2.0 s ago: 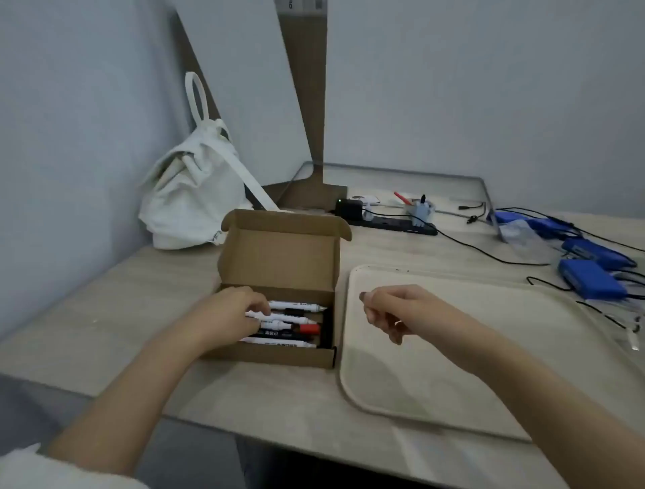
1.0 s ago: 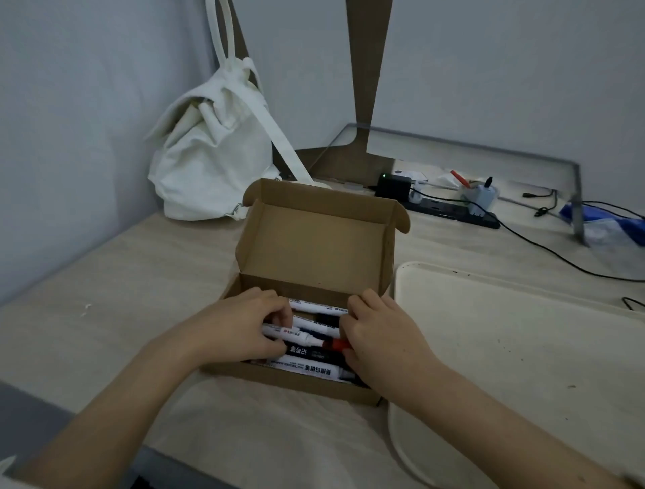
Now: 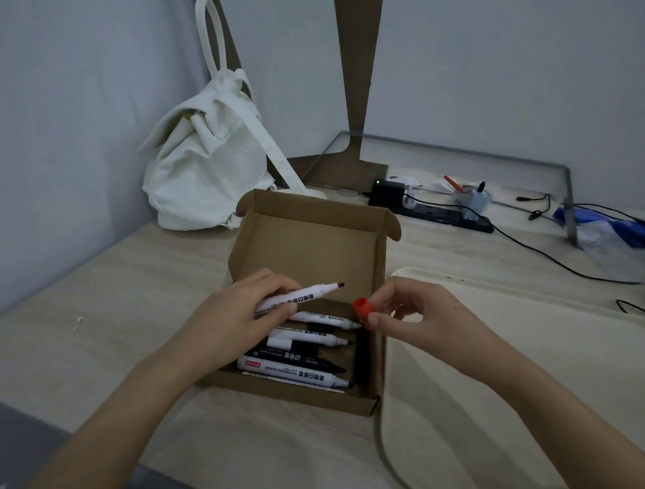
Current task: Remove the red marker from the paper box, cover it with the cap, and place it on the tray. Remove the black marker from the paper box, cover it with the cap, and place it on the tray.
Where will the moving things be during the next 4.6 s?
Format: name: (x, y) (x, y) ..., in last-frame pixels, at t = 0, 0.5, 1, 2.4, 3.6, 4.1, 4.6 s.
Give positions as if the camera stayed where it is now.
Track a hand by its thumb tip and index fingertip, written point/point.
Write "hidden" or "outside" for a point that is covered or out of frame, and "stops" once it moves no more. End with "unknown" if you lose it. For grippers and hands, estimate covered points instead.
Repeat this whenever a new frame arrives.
white marker with red tip: (288, 299) (303, 292) (303, 299) (332, 340) (444, 392) (396, 389) (396, 389)
red marker cap: (364, 309) (381, 298) (379, 300) (378, 329) (438, 318) hidden hidden
white marker with black tip: (300, 336) (300, 336) (300, 336) (300, 336) (300, 336) (303, 335) (283, 301)
left hand: (299, 305)/(311, 293) (306, 302)/(319, 283) (309, 308)/(322, 289) (343, 331)/(354, 348) (301, 310)/(311, 301) (299, 320)/(307, 314) (286, 300)/(291, 287)
right hand: (362, 318)/(361, 314) (375, 311)/(369, 297) (368, 312)/(362, 296) (366, 337)/(359, 333) (422, 316)/(438, 349) (391, 307)/(397, 324) (347, 349)/(346, 341)

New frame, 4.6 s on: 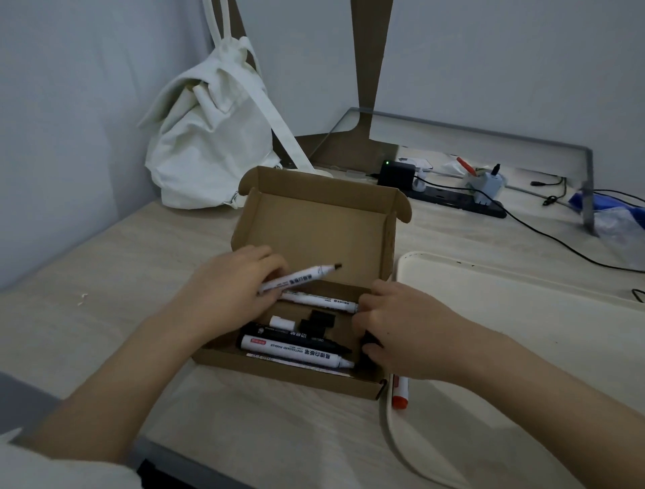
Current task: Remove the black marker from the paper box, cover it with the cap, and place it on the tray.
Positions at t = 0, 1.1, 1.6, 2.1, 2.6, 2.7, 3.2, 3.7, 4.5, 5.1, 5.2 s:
white marker with black tip: (287, 281) (278, 273) (284, 270) (300, 260) (315, 264) (319, 265) (319, 270) (325, 283) (404, 324) (443, 330) (452, 333)
black marker cap: (369, 345) (365, 349) (383, 266) (389, 253) (390, 256) (390, 257) (386, 261) (383, 280) (443, 313) (476, 305) (482, 308)
left hand: (291, 280)/(296, 268) (279, 283)/(278, 269) (284, 283)/(283, 269) (295, 271)/(302, 262) (321, 275)/(322, 263) (324, 274)/(324, 264) (324, 281)/(320, 269) (328, 285)/(321, 281) (400, 315)/(378, 328) (419, 322)/(405, 324) (421, 326)/(400, 332)
right hand: (353, 331)/(351, 324) (354, 350)/(350, 320) (390, 272)/(366, 261) (417, 255)/(379, 237) (384, 265)/(382, 251) (383, 265)/(383, 253) (382, 271)/(369, 256) (368, 282)/(355, 272) (425, 307)/(417, 323) (462, 308)/(461, 326) (462, 301)/(477, 340)

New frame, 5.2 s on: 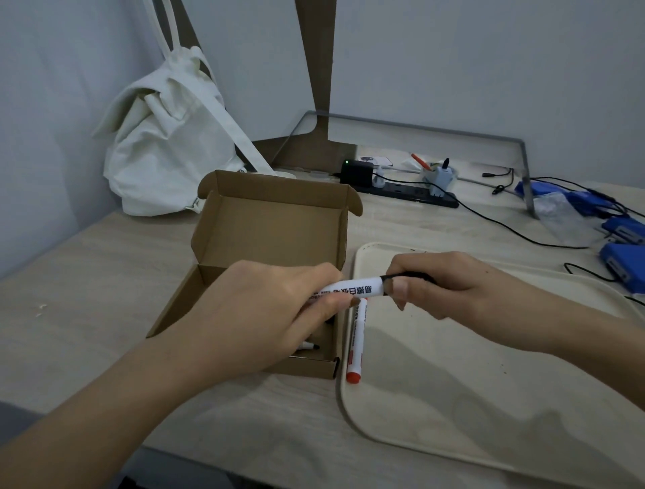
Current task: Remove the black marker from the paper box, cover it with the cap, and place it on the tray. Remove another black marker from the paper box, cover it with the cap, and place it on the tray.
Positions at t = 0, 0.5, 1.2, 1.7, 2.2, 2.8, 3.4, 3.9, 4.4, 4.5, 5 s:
white marker with black tip: (343, 289) (355, 277) (408, 286) (399, 341) (380, 336) (366, 340) stops
black marker cap: (399, 278) (404, 252) (426, 250) (399, 281) (373, 287) hidden hidden hidden hidden hidden hidden
white marker with black tip: (272, 293) (272, 293) (272, 293) (272, 293) (272, 293) (280, 295) (253, 270) (232, 256) (242, 255) (247, 258) (265, 266)
black marker cap: (328, 309) (328, 309) (328, 309) (328, 309) (328, 309) hidden hidden (318, 252) (332, 252) (338, 248) (338, 256)
left hand: (347, 298)/(337, 308) (367, 282)/(365, 285) (404, 290)/(413, 314) (411, 358)/(414, 306) (386, 390)/(386, 374) (273, 284)/(278, 285) (234, 300)/(236, 286) (247, 278)/(242, 270) (255, 267)/(260, 263) (261, 269)/(263, 263) (272, 274)/(271, 270)
right hand: (382, 274)/(398, 307) (409, 224)/(373, 270) (405, 260)/(385, 271) (377, 293)/(383, 311) (363, 289)/(389, 325) (316, 297)/(318, 302) (328, 297)/(335, 305) (322, 257)/(315, 248) (340, 259)/(317, 251) (346, 256)/(325, 254) (344, 260)/(324, 254)

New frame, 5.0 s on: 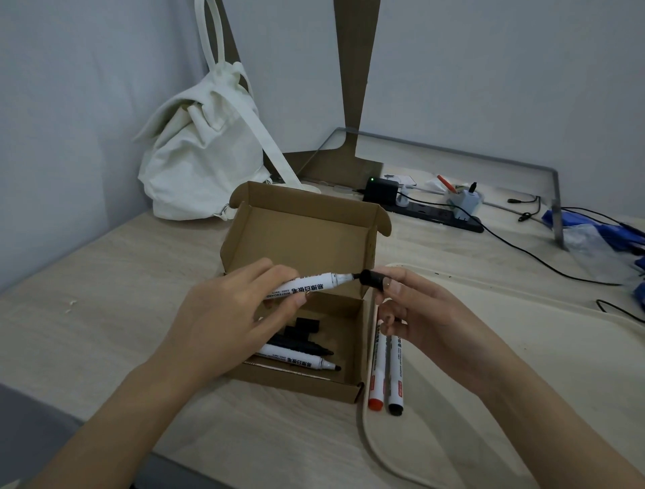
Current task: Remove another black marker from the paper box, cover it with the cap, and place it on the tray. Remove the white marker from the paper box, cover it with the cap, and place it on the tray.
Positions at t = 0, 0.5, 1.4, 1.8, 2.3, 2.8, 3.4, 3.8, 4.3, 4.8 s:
white marker with black tip: (302, 285) (306, 297) (334, 347) (409, 300) (418, 378) (408, 365) stops
black marker cap: (372, 279) (361, 293) (384, 336) (454, 262) (428, 320) (411, 313) stops
white marker with black tip: (288, 356) (288, 356) (288, 356) (288, 356) (288, 356) (288, 356) (288, 356) (283, 355) (285, 347) (234, 274)
left hand: (306, 293)/(301, 286) (312, 304)/(306, 295) (352, 344)/(331, 377) (399, 296)/(411, 314) (314, 303)/(322, 296) (283, 311)/(290, 301) (268, 319)/(272, 313) (280, 340)/(281, 334) (283, 343)/(286, 335) (240, 294)/(245, 270)
right hand: (378, 284)/(355, 275) (365, 299)/(355, 286) (366, 337)/(358, 347) (439, 260)/(437, 285) (416, 321)/(442, 344) (413, 298)/(422, 333) (376, 266)/(382, 297) (341, 287)/(344, 309) (348, 288)/(350, 311) (303, 289)/(296, 290)

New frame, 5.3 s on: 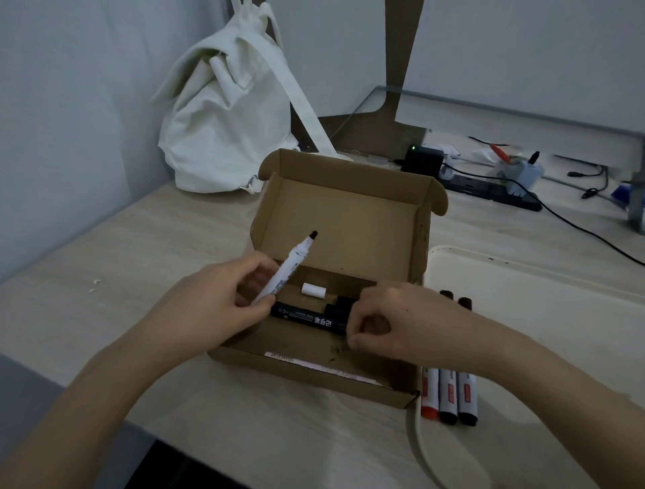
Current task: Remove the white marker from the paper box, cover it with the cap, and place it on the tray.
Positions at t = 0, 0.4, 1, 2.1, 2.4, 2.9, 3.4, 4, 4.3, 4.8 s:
white marker with black tip: (280, 276) (295, 306) (301, 343) stops
all-white paint marker: (321, 368) (319, 364) (315, 314) (222, 265) (271, 273) (362, 303) (379, 312) (430, 357) (448, 357) (554, 402)
white marker cap: (313, 290) (313, 290) (313, 290) (314, 262) (377, 261) (447, 287) (449, 306) (492, 350) (506, 346) (545, 326)
left hand: (281, 298)/(293, 273) (294, 312)/(300, 299) (327, 306)/(332, 286) (222, 277)/(234, 276) (266, 290)/(276, 282) (355, 306)/(351, 293) (370, 316)/(362, 301) (421, 352)/(390, 352) (452, 352)/(427, 345) (373, 306)/(383, 297)
right hand: (340, 333)/(337, 335) (318, 351)/(333, 344) (337, 327)/(347, 311) (311, 271)/(311, 268) (380, 279)/(365, 257) (439, 301)/(428, 276) (447, 312)/(420, 288) (497, 353)/(457, 364) (502, 334)/(456, 345) (518, 294)/(533, 336)

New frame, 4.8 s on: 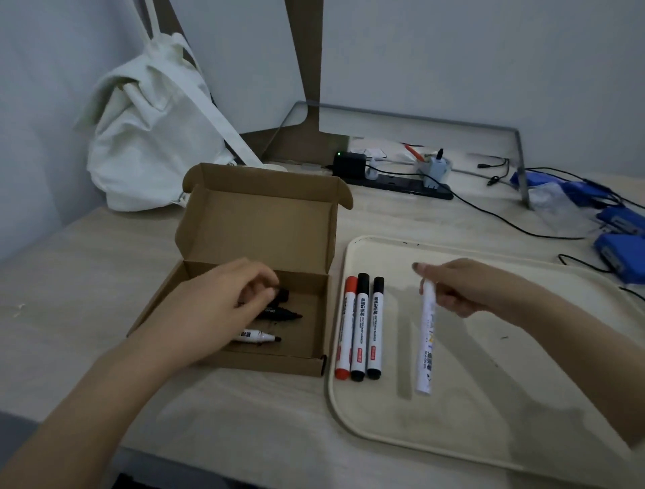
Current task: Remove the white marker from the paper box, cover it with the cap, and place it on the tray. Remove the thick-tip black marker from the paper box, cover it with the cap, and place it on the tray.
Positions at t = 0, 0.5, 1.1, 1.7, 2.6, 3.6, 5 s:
all-white paint marker: (426, 343) (388, 336) stops
white marker cap: (428, 287) (393, 286) hidden hidden hidden hidden hidden
thick black-bodied marker: (270, 314) (270, 314) (251, 317) (203, 260) (215, 256) (265, 277) (327, 303)
short black marker cap: (264, 303) (264, 303) (264, 303) (264, 303) (285, 257) (313, 259) (366, 283)
left hand: (279, 287)/(290, 279) (236, 302)/(241, 288) (234, 310)/(237, 295) (188, 267)/(191, 259) (208, 270)/(221, 250) (263, 290)/(273, 276) (325, 297)/(341, 323)
right hand: (409, 265)/(423, 298) (385, 272)/(391, 286) (268, 274)/(266, 278) (276, 239)/(275, 240) (283, 272)/(274, 255) (297, 264)/(287, 259) (314, 217)/(285, 261)

